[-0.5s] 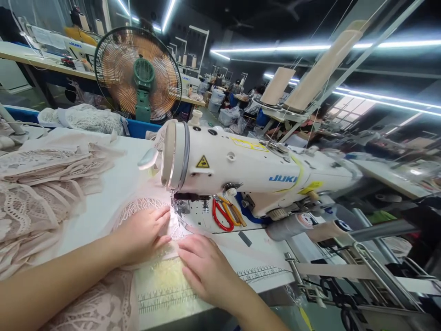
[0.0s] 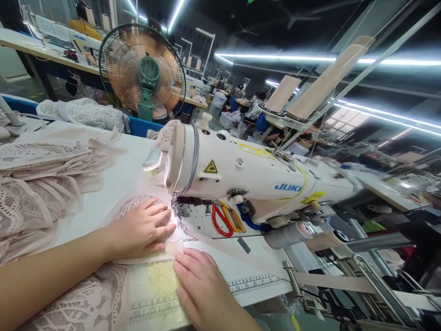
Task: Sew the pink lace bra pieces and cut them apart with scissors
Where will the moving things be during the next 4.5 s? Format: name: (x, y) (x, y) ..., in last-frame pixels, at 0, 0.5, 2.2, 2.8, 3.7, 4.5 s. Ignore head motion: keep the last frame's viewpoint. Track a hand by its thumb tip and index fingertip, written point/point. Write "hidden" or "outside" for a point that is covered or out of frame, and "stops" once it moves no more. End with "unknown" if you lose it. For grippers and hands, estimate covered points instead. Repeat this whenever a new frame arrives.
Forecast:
pink lace bra piece: (127, 253) (137, 235) hidden (140, 248) (150, 250) (153, 246)
left hand: (165, 244)/(175, 230) (163, 237)/(171, 239) unknown
right hand: (178, 289)/(170, 266) (169, 274)/(167, 249) (169, 278)/(168, 261) (165, 251)/(160, 262) (184, 248)/(175, 248) (182, 244)/(175, 242)

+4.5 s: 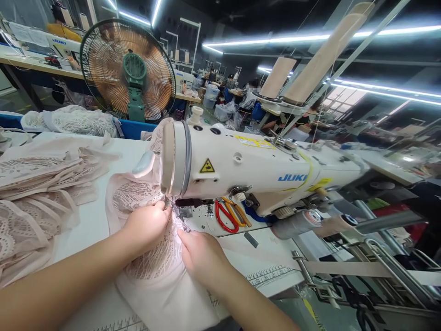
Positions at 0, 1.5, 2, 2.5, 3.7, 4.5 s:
pink lace bra piece: (157, 253) (163, 240) (156, 224) (155, 211) (154, 207) (152, 201)
left hand: (163, 217)/(165, 215) (159, 249)/(172, 218) (148, 251)/(164, 245) (149, 230)/(165, 222) (160, 251)/(165, 232) (167, 267)/(178, 232)
right hand: (187, 247)/(180, 245) (179, 241)/(177, 224) (176, 246)/(177, 223) (176, 243)/(177, 219) (210, 283)/(195, 284) (206, 283)/(196, 282)

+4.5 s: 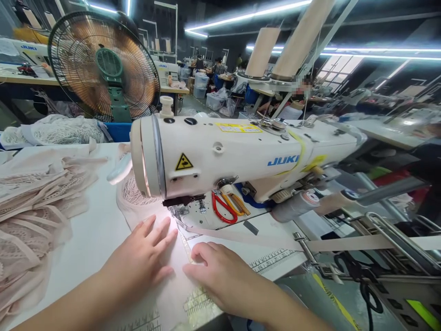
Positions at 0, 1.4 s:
pink lace bra piece: (145, 204) (137, 194)
left hand: (168, 268)/(175, 231) (161, 254)/(173, 252)
right hand: (208, 278)/(197, 279) (196, 255)/(184, 247)

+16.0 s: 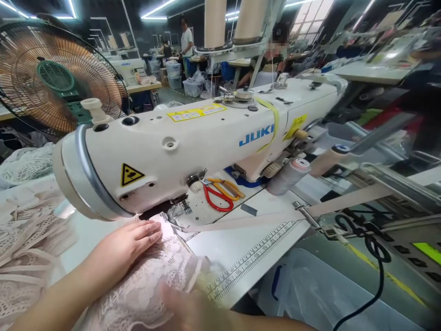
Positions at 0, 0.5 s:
pink lace bra piece: (145, 285) (146, 276)
left hand: (154, 244)/(165, 235) (147, 234)/(161, 227)

